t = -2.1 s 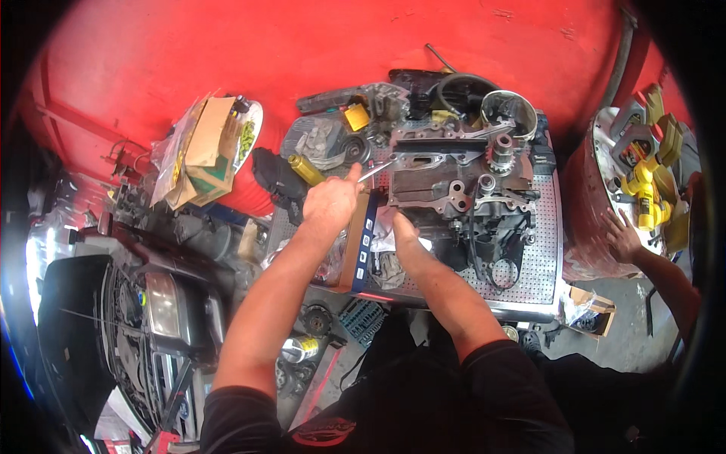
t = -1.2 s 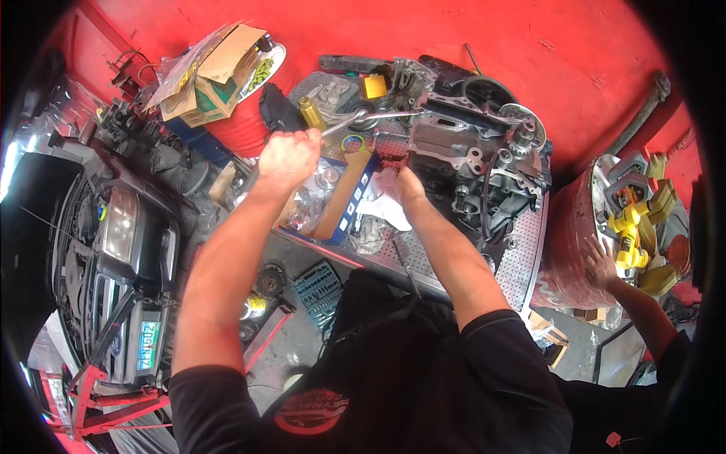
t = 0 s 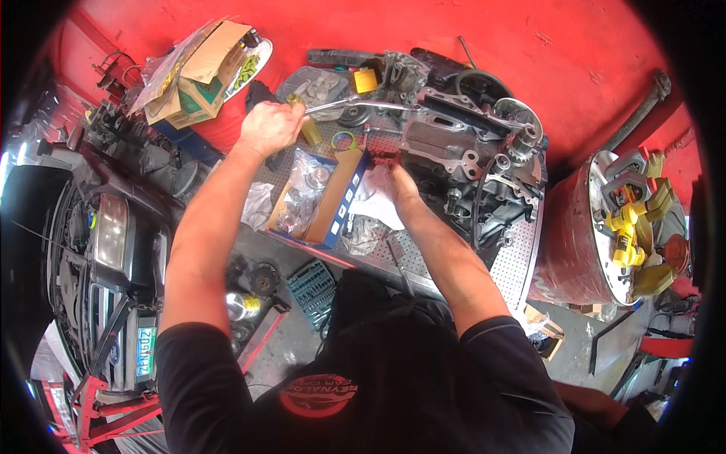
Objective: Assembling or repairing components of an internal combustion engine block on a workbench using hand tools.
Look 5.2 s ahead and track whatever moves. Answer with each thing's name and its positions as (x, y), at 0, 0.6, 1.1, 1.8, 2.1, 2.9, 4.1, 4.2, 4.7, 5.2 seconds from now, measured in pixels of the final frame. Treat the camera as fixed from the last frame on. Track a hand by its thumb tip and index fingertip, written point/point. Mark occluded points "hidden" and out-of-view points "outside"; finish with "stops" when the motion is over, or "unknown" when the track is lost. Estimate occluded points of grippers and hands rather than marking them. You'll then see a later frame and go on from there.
smaller steel combination wrench: (382, 106) (381, 110) (383, 100) (323, 93) (313, 96) (310, 198) (421, 155) (421, 190) (368, 155) (382, 125)
larger steel combination wrench: (318, 109) (344, 107) (334, 130) (316, 172) (325, 157) (495, 230) (490, 329) (504, 346) (478, 233) (495, 246)
left hand: (305, 118)/(292, 115) (341, 123)/(344, 103) (360, 109)/(350, 104) (317, 105)/(331, 118) (317, 107)/(331, 120) (317, 203)/(324, 193) (414, 162)/(422, 144) (400, 200)/(407, 196) (359, 163)/(363, 155) (365, 140)/(373, 118)
right hand: (385, 172)/(384, 163) (386, 192)/(385, 183) (446, 310)/(449, 307) (340, 215)/(365, 204) (314, 194)/(323, 194) (477, 256)/(491, 238) (475, 322)/(474, 307) (485, 331)/(481, 326) (478, 250)/(490, 225) (490, 250)/(501, 231)

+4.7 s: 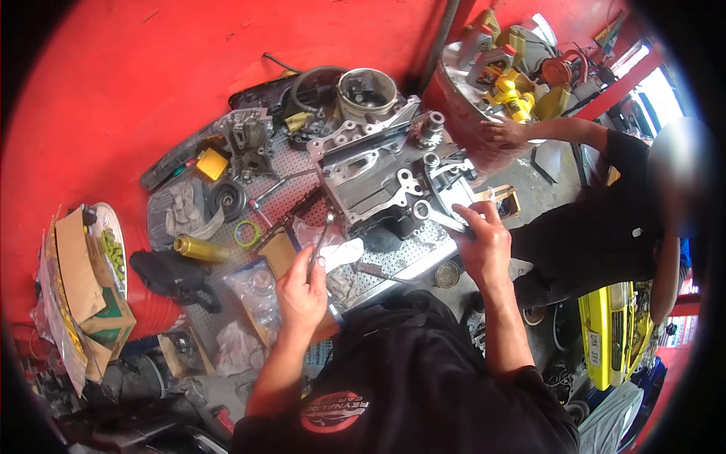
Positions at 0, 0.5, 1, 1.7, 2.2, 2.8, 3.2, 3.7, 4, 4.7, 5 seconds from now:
smaller steel combination wrench: (319, 245) (306, 211) (311, 199) (317, 218) hidden hidden hidden hidden hidden (404, 386) hidden
larger steel combination wrench: (451, 224) (467, 219) (443, 266) (552, 261) (472, 289) (453, 282) (470, 270) (480, 263) (447, 93) (390, 89) (386, 92)
blue cardboard parts box: (270, 289) (270, 289) (270, 289) (270, 289) (280, 306) (266, 313) (263, 311) (247, 307) (254, 313) stops
left hand: (321, 260)/(313, 248) (304, 236)/(293, 212) (309, 229)/(294, 202) (322, 243)/(314, 241) (359, 305)/(357, 304) (315, 317)/(311, 318) (312, 314)/(308, 313) (319, 326)/(315, 328) (361, 347)/(357, 352) (410, 399)/(412, 404) (359, 436)/(372, 432)
right hand: (460, 233)/(457, 212) (465, 224)/(463, 206) (447, 266)/(439, 258) (521, 261)/(505, 250) (462, 290)/(457, 301) (438, 292)/(433, 297) (458, 278)/(453, 284) (464, 259)/(459, 265) (435, 96)/(445, 99) (386, 97)/(401, 95) (379, 99)/(388, 92)

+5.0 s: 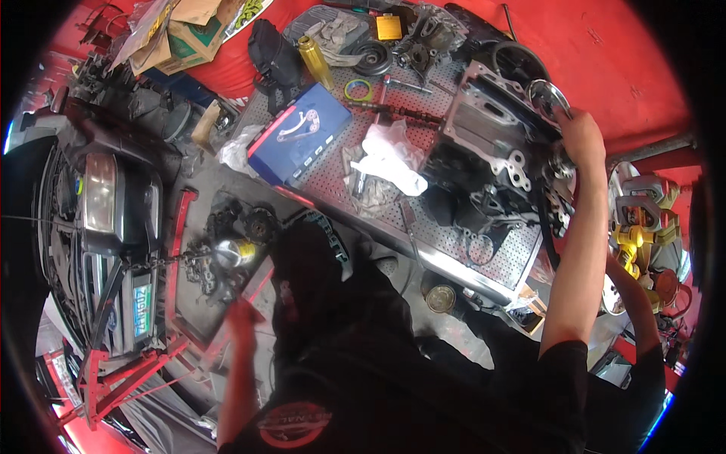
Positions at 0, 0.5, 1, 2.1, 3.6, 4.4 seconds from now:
smaller steel combination wrench: hidden hidden hidden (280, 142) (427, 84) (414, 75)
larger steel combination wrench: (565, 111) (553, 101) (564, 92) (557, 99) (477, 213) (436, 100)
metal engine block: (493, 145) (494, 145) (500, 141) (497, 149) (511, 151) (511, 151)
left hand: (242, 302)/(253, 313) (248, 306)/(247, 305) (267, 280)/(263, 280) (281, 161)/(282, 156) (414, 87)/(425, 69) (395, 71)/(376, 57)
right hand: (556, 108)/(566, 116) (550, 104)/(559, 108) (561, 98)/(567, 107) (557, 106)/(558, 114) (460, 203)/(442, 239) (447, 117)/(460, 86)

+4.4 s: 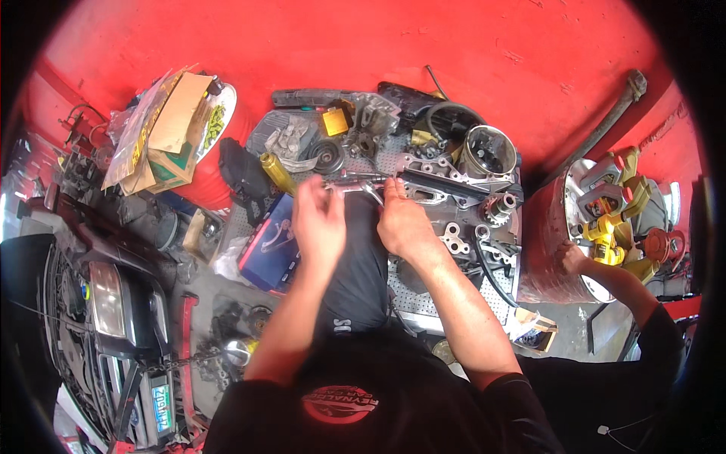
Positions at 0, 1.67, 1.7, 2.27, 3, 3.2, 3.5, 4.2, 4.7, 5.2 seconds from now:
smaller steel combination wrench: (354, 185) (357, 185) (358, 185) (368, 182) (366, 182) (366, 180) (370, 177) (371, 176) (371, 179) (368, 184)
larger steel combination wrench: (378, 199) (307, 209) (303, 206) (304, 200) (307, 190) (307, 188) (309, 184) (307, 183) (305, 189) (306, 195)
metal engine block: (451, 221) (451, 221) (451, 221) (453, 214) (453, 214) (454, 213) (453, 215) (454, 212) (462, 209) (459, 203)
left hand: (336, 189)/(320, 180) (297, 229)/(293, 225) (292, 225)/(285, 221) (283, 207)/(276, 211) (281, 200)/(273, 207) (282, 197)/(273, 203) (283, 194)/(274, 199) (286, 194)/(277, 194) (280, 199)/(277, 202) (277, 209)/(273, 213)
right hand: (389, 212)/(396, 178) (363, 199)/(395, 190) (363, 199)/(395, 190) (394, 156)/(410, 155) (402, 161)/(412, 155) (399, 161)/(412, 155) (407, 161)/(413, 156) (383, 263)/(377, 245) (386, 216)/(368, 219) (386, 220)/(364, 218)

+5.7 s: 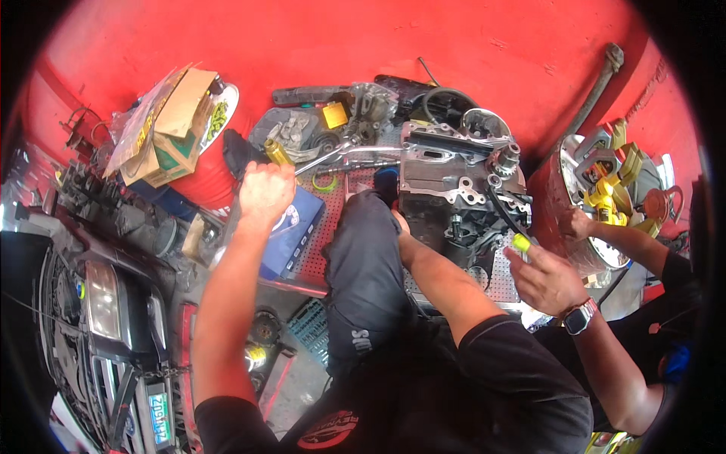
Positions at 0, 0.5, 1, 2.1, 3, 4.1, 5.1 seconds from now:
smaller steel combination wrench: (374, 149) (372, 147) (365, 145) (367, 152) (423, 162) (451, 169) (446, 163)
larger steel combination wrench: (311, 165) (305, 161) (298, 158) (325, 151) hidden (358, 246) hidden
metal engine block: (456, 182) (451, 178) (444, 182) (448, 198) (456, 187) stops
left hand: (286, 176)/(281, 179) (282, 169)/(274, 176) (278, 168)/(272, 167) (329, 164)/(330, 141) (405, 169)/(389, 164) (447, 178)/(422, 179) (437, 166)/(418, 168)
right hand: (393, 213)/(376, 208) (393, 224)/(381, 211) (384, 227)/(376, 212) (379, 254)/(373, 244) (387, 287)/(386, 281) (378, 266)/(378, 259) (385, 246)/(376, 230)

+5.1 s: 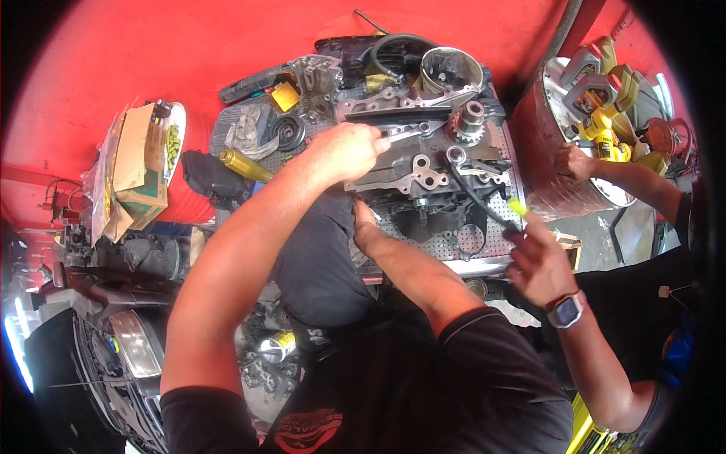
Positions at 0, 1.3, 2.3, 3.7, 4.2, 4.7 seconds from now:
smaller steel combination wrench: (399, 136) (394, 136) (392, 129) (387, 119) (390, 119) (395, 128)
larger steel combination wrench: hidden hidden (318, 159) (309, 140) (309, 141) (277, 166)
metal engine block: (415, 163) (415, 163) (423, 152) (417, 136) (416, 135) (412, 156)
left hand: (388, 145)/(369, 148) (352, 156)/(360, 132) (291, 177)/(285, 176) (288, 157)/(279, 157) (289, 159)/(279, 156) (368, 136)/(354, 118)
right hand: (368, 222)/(356, 206) (299, 197)/(300, 192) (339, 210)/(342, 197) (370, 201)/(367, 181) (371, 200)/(367, 182) (376, 261)/(376, 252)

